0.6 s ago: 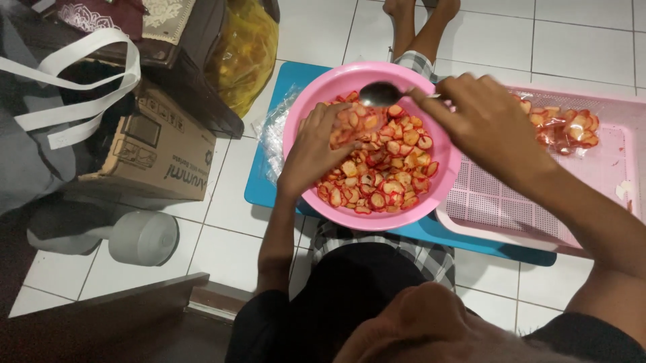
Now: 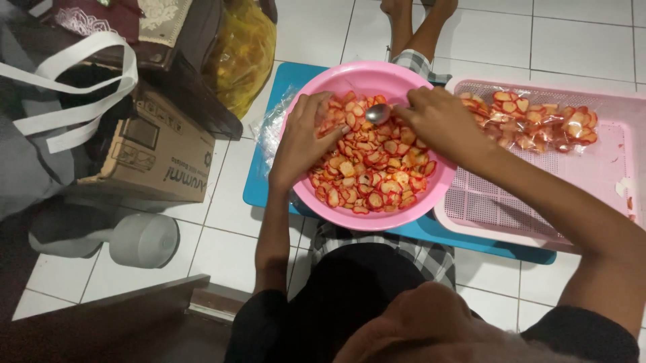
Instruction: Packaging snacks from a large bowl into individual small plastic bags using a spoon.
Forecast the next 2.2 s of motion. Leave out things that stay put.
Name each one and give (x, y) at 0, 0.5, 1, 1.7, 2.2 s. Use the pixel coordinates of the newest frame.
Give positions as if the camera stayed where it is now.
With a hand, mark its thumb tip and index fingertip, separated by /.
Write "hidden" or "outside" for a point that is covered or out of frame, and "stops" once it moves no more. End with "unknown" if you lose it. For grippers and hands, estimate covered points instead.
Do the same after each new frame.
metal spoon: (390, 111) (385, 119) (406, 90) (362, 118) (362, 109)
small clear plastic bag of snacks: (339, 116) (336, 115) (337, 120) (346, 135) (345, 136)
left hand: (348, 133)/(333, 98) (347, 132)/(330, 99) (341, 141)/(329, 104) (357, 160)/(346, 102) (358, 158)/(342, 123)
right hand: (411, 110)/(400, 108) (409, 131)/(388, 114) (447, 107)/(421, 87) (392, 117)/(376, 115) (401, 106)/(384, 105)

